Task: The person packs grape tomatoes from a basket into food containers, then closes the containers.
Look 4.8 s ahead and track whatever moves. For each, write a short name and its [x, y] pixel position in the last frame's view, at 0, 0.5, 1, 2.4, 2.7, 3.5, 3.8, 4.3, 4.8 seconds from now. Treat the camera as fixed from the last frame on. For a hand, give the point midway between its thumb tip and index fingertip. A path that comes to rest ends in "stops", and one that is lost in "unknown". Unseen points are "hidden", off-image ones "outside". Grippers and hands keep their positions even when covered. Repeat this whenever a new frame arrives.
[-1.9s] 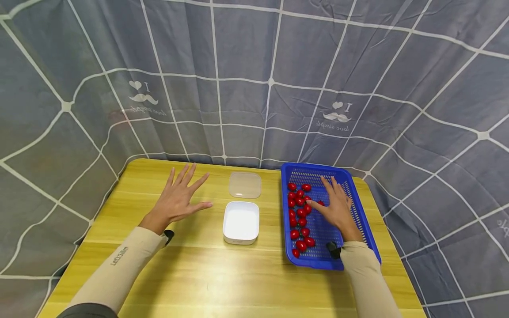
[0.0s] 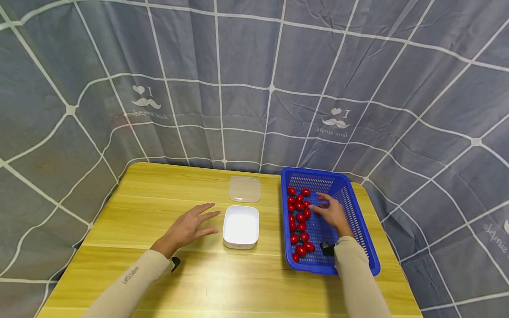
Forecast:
red grape tomato: [307, 213] [307, 213] [307, 213] [307, 212] [307, 212] [307, 200] [301, 199] [282, 200] [265, 204]
right hand: [311, 200] [311, 203] [308, 210] [304, 212] [305, 211] [304, 201] [297, 198] [279, 200] [260, 205]

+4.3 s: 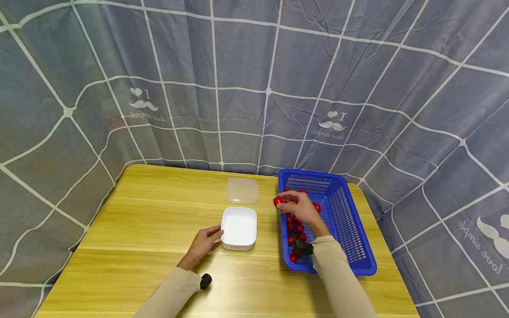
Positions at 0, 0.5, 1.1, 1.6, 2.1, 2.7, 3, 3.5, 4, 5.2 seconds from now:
red grape tomato: [278, 202] [261, 207] [246, 215] [239, 219] [235, 222] [226, 230] stops
right hand: [275, 202] [257, 208] [241, 216] [234, 220] [230, 223] [232, 221] [238, 214] [258, 202] [283, 197] [297, 213]

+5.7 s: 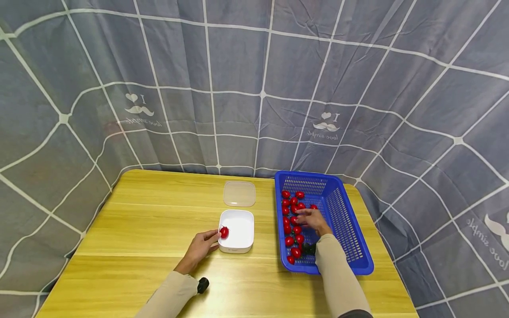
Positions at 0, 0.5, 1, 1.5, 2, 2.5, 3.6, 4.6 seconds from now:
red grape tomato: [294, 221] [294, 221] [293, 221] [294, 212] [291, 205] [283, 204] [256, 213] [236, 227]
right hand: [294, 218] [291, 221] [291, 222] [291, 213] [288, 206] [280, 204] [252, 213] [232, 229]

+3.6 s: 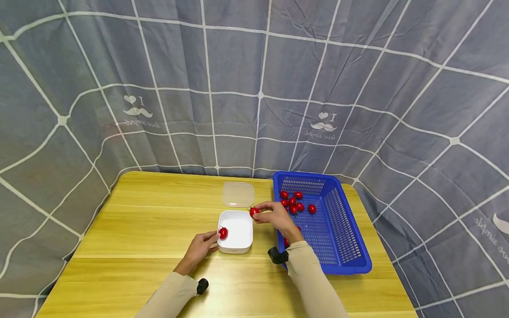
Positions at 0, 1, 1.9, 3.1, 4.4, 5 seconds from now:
red grape tomato: [254, 213] [235, 227] [226, 242] stops
right hand: [251, 213] [231, 229] [225, 236] [249, 214] [282, 211] [286, 219]

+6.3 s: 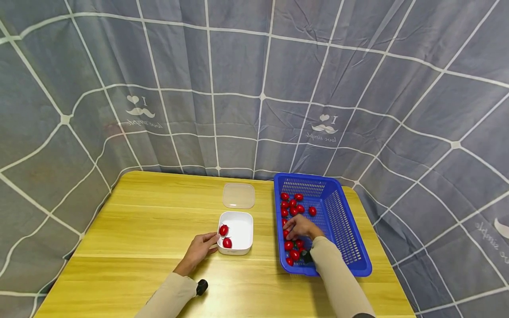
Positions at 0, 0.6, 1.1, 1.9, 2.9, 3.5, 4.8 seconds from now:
red grape tomato: [286, 232] [285, 229] [287, 223] [284, 212] [261, 217] [247, 224] [238, 235]
right hand: [283, 236] [281, 233] [281, 224] [280, 208] [256, 215] [242, 223] [235, 232]

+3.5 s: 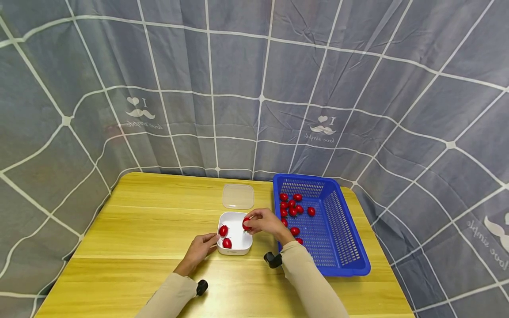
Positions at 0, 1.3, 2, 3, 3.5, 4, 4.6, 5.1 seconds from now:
red grape tomato: [247, 224] [238, 235] [236, 246] stops
right hand: [241, 223] [235, 232] [241, 224] [275, 208] [287, 211] [290, 220] [291, 229] [289, 234]

